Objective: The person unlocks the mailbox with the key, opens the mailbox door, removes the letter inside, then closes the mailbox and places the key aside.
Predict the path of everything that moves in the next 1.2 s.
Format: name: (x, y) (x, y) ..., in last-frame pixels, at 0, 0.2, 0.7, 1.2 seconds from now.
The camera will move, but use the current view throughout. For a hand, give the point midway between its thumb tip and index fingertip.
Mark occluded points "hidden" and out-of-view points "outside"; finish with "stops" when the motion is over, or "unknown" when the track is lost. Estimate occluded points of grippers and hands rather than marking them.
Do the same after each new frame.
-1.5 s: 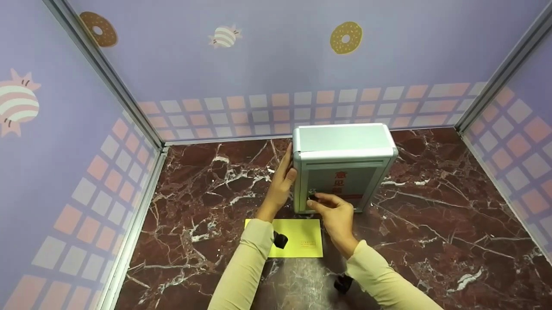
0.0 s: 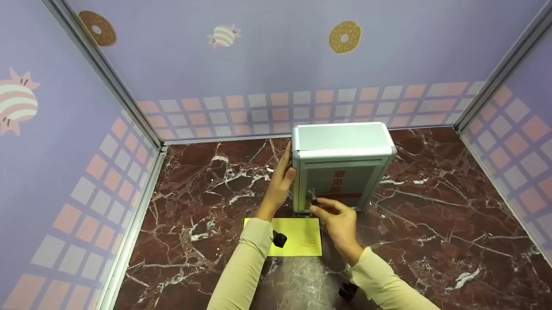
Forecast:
small bunch of keys: (312, 197) (320, 205) (325, 222) (324, 225)
right hand: (311, 200) (318, 204) (324, 222) (323, 227)

